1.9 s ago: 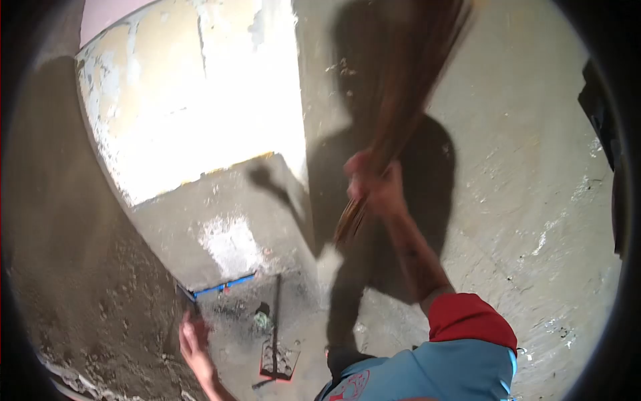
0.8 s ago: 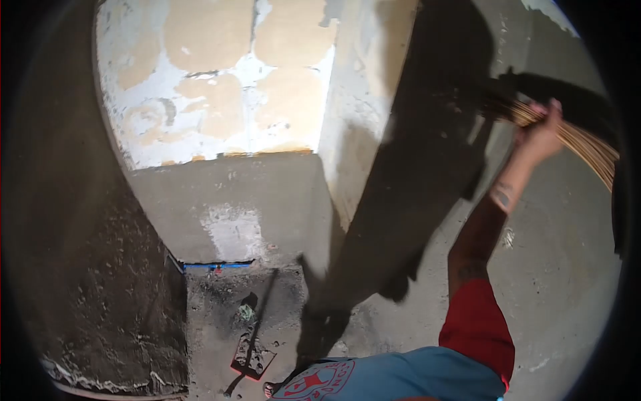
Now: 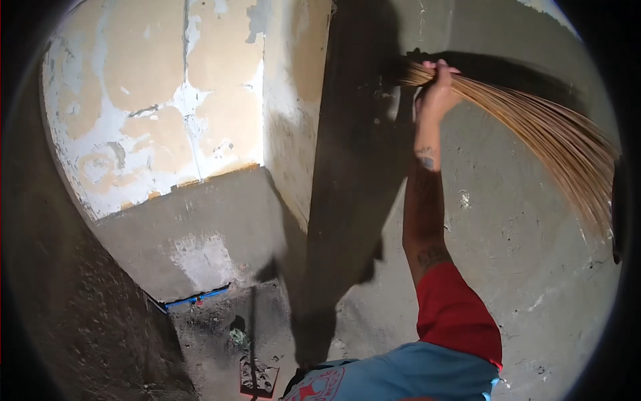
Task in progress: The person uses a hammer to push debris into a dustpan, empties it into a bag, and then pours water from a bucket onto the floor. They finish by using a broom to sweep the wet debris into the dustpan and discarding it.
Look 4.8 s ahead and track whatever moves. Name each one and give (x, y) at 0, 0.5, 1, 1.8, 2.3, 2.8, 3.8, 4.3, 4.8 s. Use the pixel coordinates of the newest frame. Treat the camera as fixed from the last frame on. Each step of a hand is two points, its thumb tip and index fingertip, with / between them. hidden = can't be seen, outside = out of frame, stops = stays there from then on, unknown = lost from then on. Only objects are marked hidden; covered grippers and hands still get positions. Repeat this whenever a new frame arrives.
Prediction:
brown stick broom: (511, 110) (507, 111) (430, 272) (348, 327) (345, 333) (323, 341) (285, 378) (268, 381) (267, 354)
left hand: (228, 388)/(237, 386) outside outside outside outside outside (236, 391)/(235, 392) stops
right hand: (446, 64)/(448, 68) (456, 74)/(454, 66) (397, 315)/(396, 315) (345, 335)/(346, 333) (346, 340)/(345, 339) (323, 348)/(323, 348) (289, 381)/(289, 380) (272, 385)/(274, 383) (274, 361)/(277, 362)

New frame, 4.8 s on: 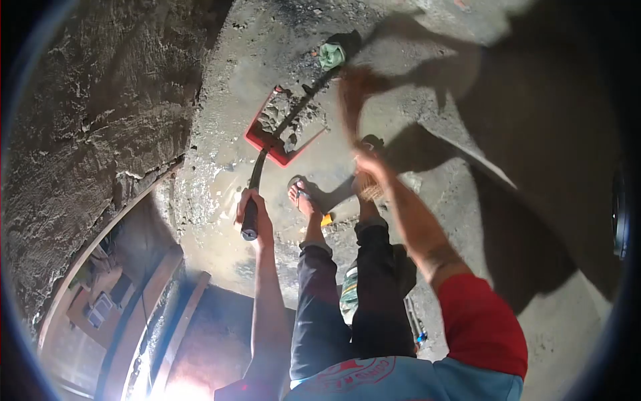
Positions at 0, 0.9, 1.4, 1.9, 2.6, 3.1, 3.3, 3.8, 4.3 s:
brown stick broom: (353, 128) (415, 157) (381, 170) (289, 188) (335, 165) (304, 162) (377, 115) (361, 135) (409, 71)
red long-handled dustpan: (279, 132) (275, 129) (272, 129) (261, 131) (260, 133) (262, 132) (267, 131) stops
left hand: (251, 192)/(251, 191) (241, 172)/(241, 167) (215, 184)/(216, 179) (213, 188)/(213, 182) (194, 191)/(193, 187) (205, 189)/(204, 186) (209, 197)/(208, 194) (213, 193)/(211, 191) (210, 183)/(208, 184)
right hand: (351, 149)/(352, 151) (402, 161)/(393, 166) (386, 182)/(378, 196) (297, 205)/(295, 201) (337, 185)/(342, 179) (310, 174)/(311, 165) (357, 133)/(357, 135) (362, 150)/(357, 146) (413, 77)/(406, 79)

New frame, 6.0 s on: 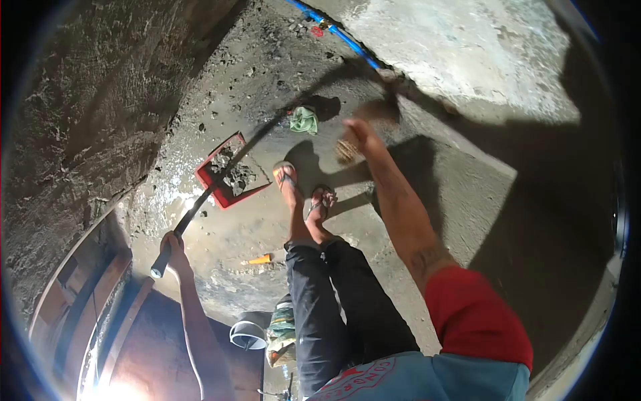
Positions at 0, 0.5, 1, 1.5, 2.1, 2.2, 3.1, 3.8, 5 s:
brown stick broom: (366, 120) (332, 141) (258, 91) (272, 82) (267, 96) (266, 90) (266, 45) (249, 48) (249, 73)
red long-handled dustpan: (228, 174) (218, 165) (213, 161) (206, 162) stops
left hand: (170, 234)/(170, 230) (163, 231)/(165, 227) (161, 232)/(163, 228) (162, 235)/(163, 231) (157, 233)/(159, 230) (156, 234)/(157, 231) (156, 233)/(156, 229) (151, 231)/(152, 227) (151, 236)/(153, 232)
right hand: (355, 128)/(344, 121) (319, 158)/(321, 149) (259, 112)/(262, 81) (281, 100)/(283, 80) (298, 111)/(288, 82) (295, 103)/(285, 72) (285, 56)/(278, 39) (262, 54)/(259, 38) (264, 82)/(262, 62)

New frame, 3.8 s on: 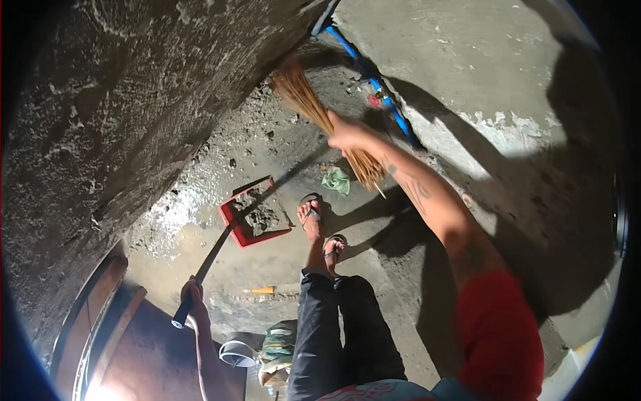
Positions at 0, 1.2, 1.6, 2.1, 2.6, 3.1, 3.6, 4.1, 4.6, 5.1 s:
brown stick broom: (322, 120) (322, 152) (294, 157) (315, 164) (305, 162) (312, 175) (326, 180) (325, 128) (330, 138) (351, 199)
right hand: (337, 136)/(332, 109) (339, 172)/(335, 143) (311, 178)/(305, 149) (339, 186)/(331, 160) (326, 187)/(318, 153) (333, 202)/(329, 171) (358, 219)/(354, 184) (311, 128)/(312, 132) (327, 162)/(328, 146) (343, 215)/(339, 217)

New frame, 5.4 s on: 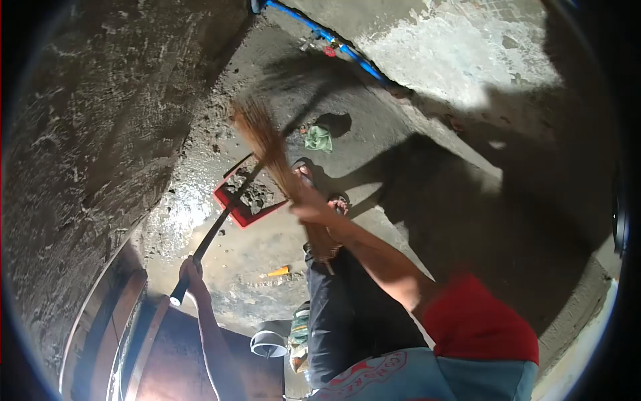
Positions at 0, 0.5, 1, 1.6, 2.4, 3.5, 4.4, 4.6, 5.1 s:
brown stick broom: (283, 175) (293, 167) (295, 176) (325, 135) (395, 112) (380, 110) (375, 188) (391, 218) (341, 242)
red long-handled dustpan: (246, 193) (249, 202) (249, 200) (249, 205) (246, 207) (241, 204) (266, 207) (270, 210) (270, 210)
left hand: (189, 261)/(188, 256) (194, 261)/(194, 257) (193, 250)/(194, 246) (193, 254)/(193, 250) (192, 247)/(194, 243) (191, 243)/(194, 242) (187, 239)/(188, 237) (191, 239)/(189, 237) (185, 240)/(185, 235)
right hand: (289, 196)/(291, 168) (303, 189)/(301, 166) (281, 192)/(289, 180) (348, 135)/(348, 132) (417, 114)/(395, 100) (411, 114)/(389, 100) (385, 194)/(387, 201) (398, 231)/(399, 220) (341, 256)/(345, 243)

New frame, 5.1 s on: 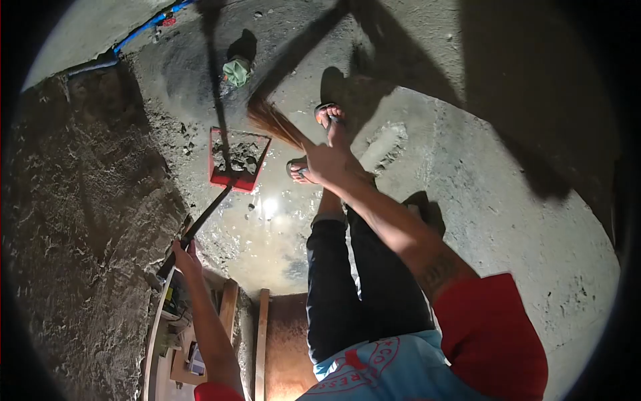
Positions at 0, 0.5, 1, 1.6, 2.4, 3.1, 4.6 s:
brown stick broom: (298, 140) (288, 117) (272, 101) (274, 107) (240, 135) (353, 50) (347, 80)
red long-handled dustpan: (237, 162) (238, 161) (227, 160) (229, 156) (219, 168) (219, 168) (226, 158)
left hand: (174, 239)/(177, 235) (180, 241)/(182, 236) (186, 244)/(189, 241) (180, 239)/(183, 237) (189, 243)/(191, 240) (189, 239)/(191, 236) (184, 236)/(186, 233)
right hand: (311, 156)/(306, 138) (302, 132)/(297, 118) (287, 114)/(287, 109) (293, 127)/(287, 102) (257, 142)/(255, 119) (354, 55)/(355, 61) (342, 87)/(346, 96)

